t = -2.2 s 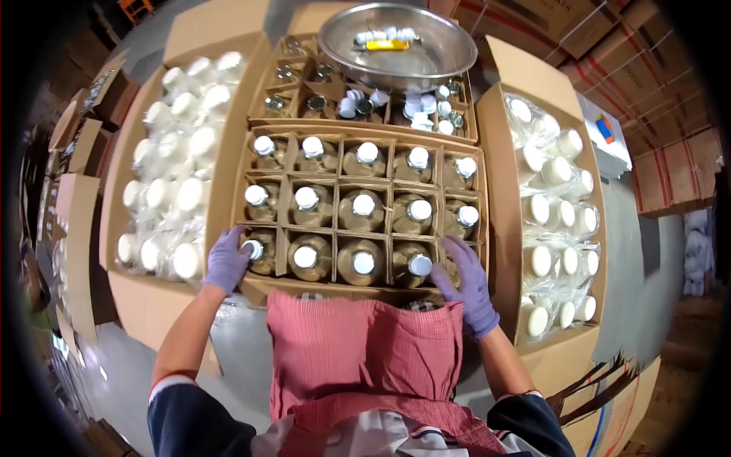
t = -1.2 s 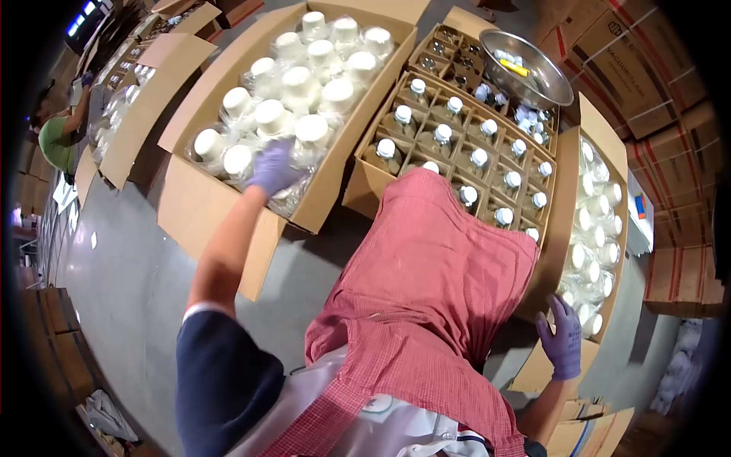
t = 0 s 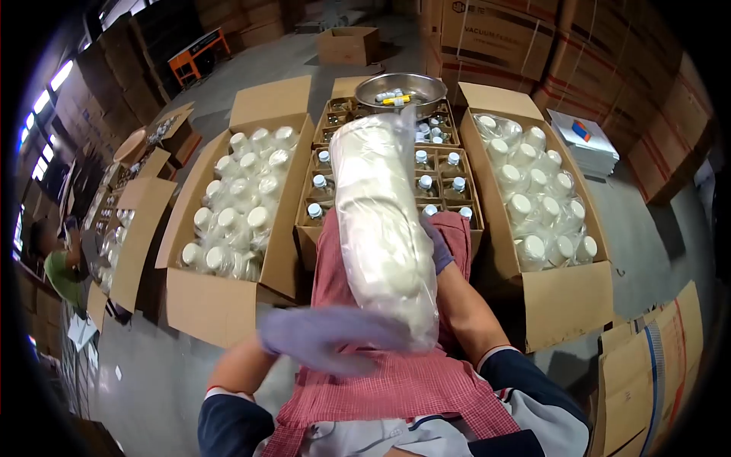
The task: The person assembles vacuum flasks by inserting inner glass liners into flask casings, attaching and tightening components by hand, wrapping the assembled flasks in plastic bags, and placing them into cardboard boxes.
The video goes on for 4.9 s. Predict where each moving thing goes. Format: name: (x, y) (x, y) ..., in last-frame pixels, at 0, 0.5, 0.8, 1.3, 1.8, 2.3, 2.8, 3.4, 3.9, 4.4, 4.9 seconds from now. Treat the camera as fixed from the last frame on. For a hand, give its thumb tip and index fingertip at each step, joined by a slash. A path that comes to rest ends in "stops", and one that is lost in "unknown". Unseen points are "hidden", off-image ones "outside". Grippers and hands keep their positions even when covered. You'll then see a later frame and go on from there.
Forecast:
cream flask casing: (383, 223) (379, 218) (388, 227) (395, 209) (401, 178) (393, 172) (393, 172) (386, 231) (392, 223) stops
clear plastic bag: (383, 223) (385, 165) (338, 105) (351, 287) stops
cream flask base cap with black center: (368, 131) (369, 158) (382, 165) (392, 153) (405, 142) (443, 131) (410, 149) (426, 131) (433, 170) (457, 83) (394, 80)
silver glass flask liner: (352, 210) (352, 210) (352, 210) (352, 210) (352, 210) (352, 210) (341, 107) (387, 136) (391, 146) (378, 158) (378, 158)
left hand: (366, 357)/(395, 317) (403, 52)/(396, 38) (303, 69)/(308, 66) (348, 183)/(349, 159) (393, 143)/(391, 115) (354, 138)/(363, 142) (355, 107)/(352, 86) (372, 153)/(391, 117) (384, 172)/(392, 158) (391, 108)/(403, 77) (371, 89)/(370, 57)
right hand: (414, 209)/(397, 204) (423, 113)/(403, 112) (417, 145)/(409, 135) (422, 137)/(405, 153) (433, 124)/(415, 127) (464, 113)/(440, 114) (422, 145)/(415, 152) (413, 170)/(422, 143) (429, 173)/(428, 162) (442, 89)/(445, 73) (420, 85)/(399, 99)

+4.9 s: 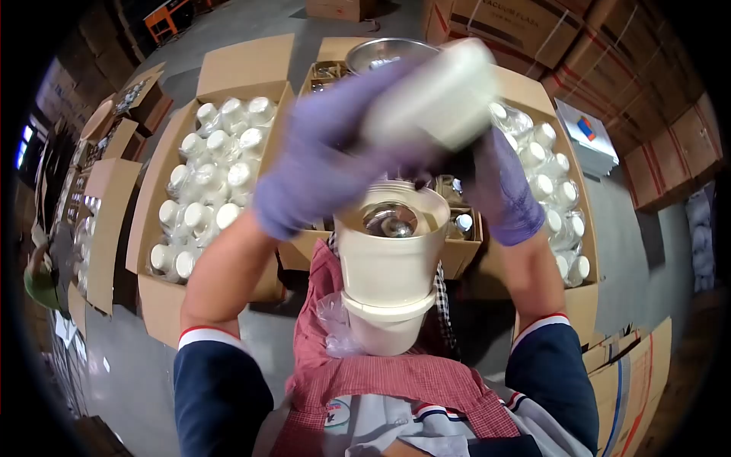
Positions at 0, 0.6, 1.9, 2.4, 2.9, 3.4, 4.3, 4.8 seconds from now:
cream flask casing: (388, 274) (393, 270) (385, 264) (385, 266) (382, 264) (382, 264) (401, 272) (421, 273)
clear plastic bag: (336, 323) (336, 323) (336, 323) (336, 323) (336, 323) (336, 323) (336, 323) (345, 341)
cream flask base cap with black center: (434, 101) (419, 182) (382, 186) (383, 187) (377, 188) (379, 185) (426, 196) (460, 209)
left hand: (403, 138)/(403, 59) (419, 219)/(429, 174) (332, 166)/(346, 135) (325, 158)/(349, 134) (333, 146)/(362, 138) (360, 168)/(367, 141) (407, 215)/(409, 192) (351, 300)/(340, 293)
right hand: (474, 117)/(431, 123) (436, 144)/(401, 156) (450, 166)/(393, 158) (483, 153)/(404, 147) (454, 196)/(393, 165) (423, 186)/(400, 171) (491, 170)/(423, 174) (511, 202)/(466, 190)

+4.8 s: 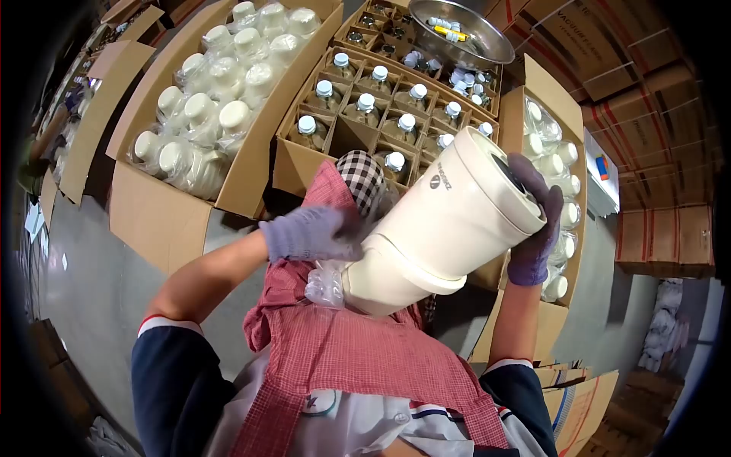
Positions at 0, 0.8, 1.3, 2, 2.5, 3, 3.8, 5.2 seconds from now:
cream flask casing: (440, 228) (415, 190) (415, 190) (402, 214) (390, 227) (510, 249) (547, 358) hidden
clear plastic bag: (328, 280) (413, 37) (438, 76) (400, 148) (405, 245) (527, 268) (549, 369) hidden
cream flask base cap with black center: (508, 177) (447, 121) (447, 121) (435, 124) (433, 145) hidden hidden hidden
cream flask casing: (175, 160) (175, 160) (175, 160) (175, 160) (175, 160) hidden hidden (190, 163)
clear plastic bag: (182, 167) (182, 167) (182, 167) (182, 167) (182, 167) hidden hidden (197, 172)
left hand: (355, 235)/(342, 224) (356, 14)/outside (413, 55)/(413, 55) (335, 221)/(341, 199) (330, 278)/(337, 262) (509, 453)/outside (540, 302)/(549, 288) (188, 131)/(192, 126)
right hand: (559, 191)/(515, 162) (482, 17)/(482, 13) (508, 105)/(498, 97) (478, 242)/(460, 230) (420, 268)/(404, 239) (484, 290)/(497, 277) (514, 353)/(518, 351) (285, 103)/(285, 87)

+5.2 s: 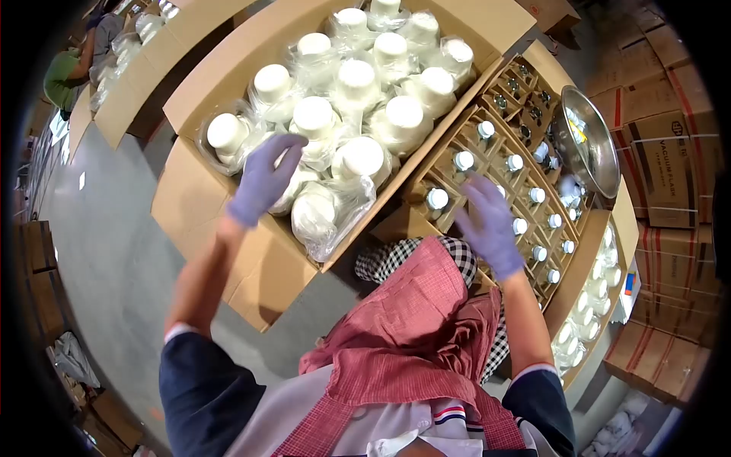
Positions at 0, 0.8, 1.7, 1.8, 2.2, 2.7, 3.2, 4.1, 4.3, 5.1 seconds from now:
cream flask casing: (288, 187) (384, 260) (511, 369) (515, 383) (494, 351) (525, 352) (496, 359) stops
clear plastic bag: (288, 193) (380, 300) (544, 355) (474, 379) (471, 369) stops
cream flask base cap with black center: hidden (531, 401) (582, 384) (585, 397) (578, 360) (605, 350) (604, 291) hidden hidden (580, 291)
silver glass flask liner: (433, 202) (433, 202) (433, 202) (433, 202) (433, 202) (433, 202) (500, 236) (663, 341) (641, 353) (598, 373)
left hand: (312, 169)/(315, 158) outside/(468, 442) (571, 374)/(583, 354) (522, 403)/(537, 387) (576, 350)/(594, 323) (607, 378)/(637, 340) (550, 226)/(550, 219) (601, 417)/(643, 405) (657, 374)/(697, 324) (605, 361)/(636, 329)
right hand: (459, 210)/(466, 191) (544, 405)/(564, 380) (591, 421)/(605, 411) (591, 403)/(600, 389) (596, 372)/(592, 354) (609, 344)/(609, 320) (601, 294)/(602, 281) (666, 322)/(669, 289) (644, 360)/(656, 316) (586, 296)/(592, 280)

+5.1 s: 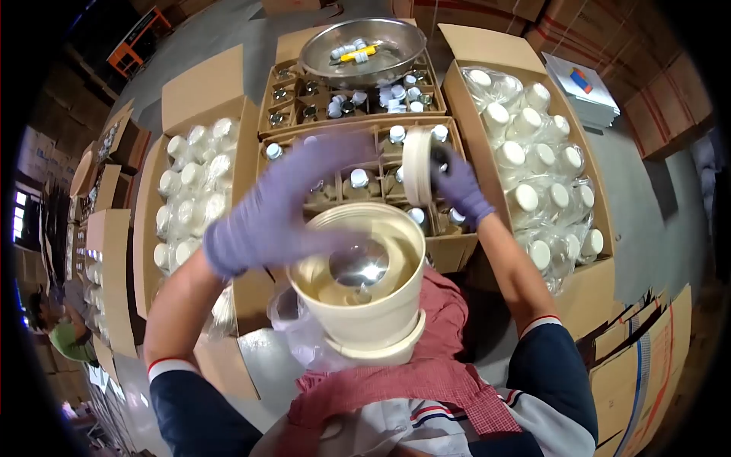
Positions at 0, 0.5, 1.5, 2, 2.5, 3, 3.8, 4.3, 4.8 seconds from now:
cream flask base cap with black center: (419, 167) (402, 189) (366, 226) (353, 239) (356, 232) (365, 235) (329, 253) (306, 244) (305, 237)
left hand: (363, 235)/(370, 146) (367, 323)/(405, 276) (362, 285)/(370, 234) (351, 285)/(357, 237) (365, 288)/(367, 235) (363, 294)/(364, 242) (236, 173)/(305, 152) (258, 156)/(302, 155) (232, 165)/(286, 166)
right hand: (427, 163)/(425, 142) (433, 201)/(405, 117) (410, 143)/(331, 187) (430, 162)/(352, 186) (401, 152)/(337, 192) (390, 163)/(336, 198) (354, 239)/(343, 239) (309, 236)/(319, 240) (317, 205)/(315, 229)

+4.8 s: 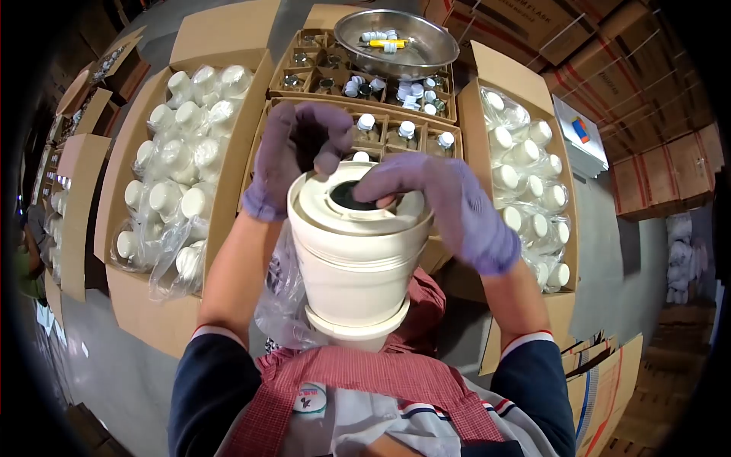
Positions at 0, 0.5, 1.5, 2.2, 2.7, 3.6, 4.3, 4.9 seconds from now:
cream flask casing: (359, 268) (374, 264) (407, 277) (372, 311) (359, 314) (367, 304) (366, 297) (331, 287)
cream flask base cap with black center: (360, 198) (387, 193) (418, 198) (383, 225) (373, 218) (375, 211) (378, 217) (329, 208)
left hand: (287, 100)/(345, 121) (379, 240)/(400, 193) (442, 241)/(438, 206) (328, 169)/(361, 135) (328, 182)/(357, 143) (319, 149)/(344, 140) (342, 124)/(362, 134) (368, 161)/(383, 131)
right hand: (416, 165)/(376, 192) (441, 134)/(380, 148) (451, 138)/(390, 176) (487, 214)/(393, 182) (463, 217)/(385, 176) (476, 236)/(417, 174) (393, 286)/(427, 193) (326, 293)/(355, 210)

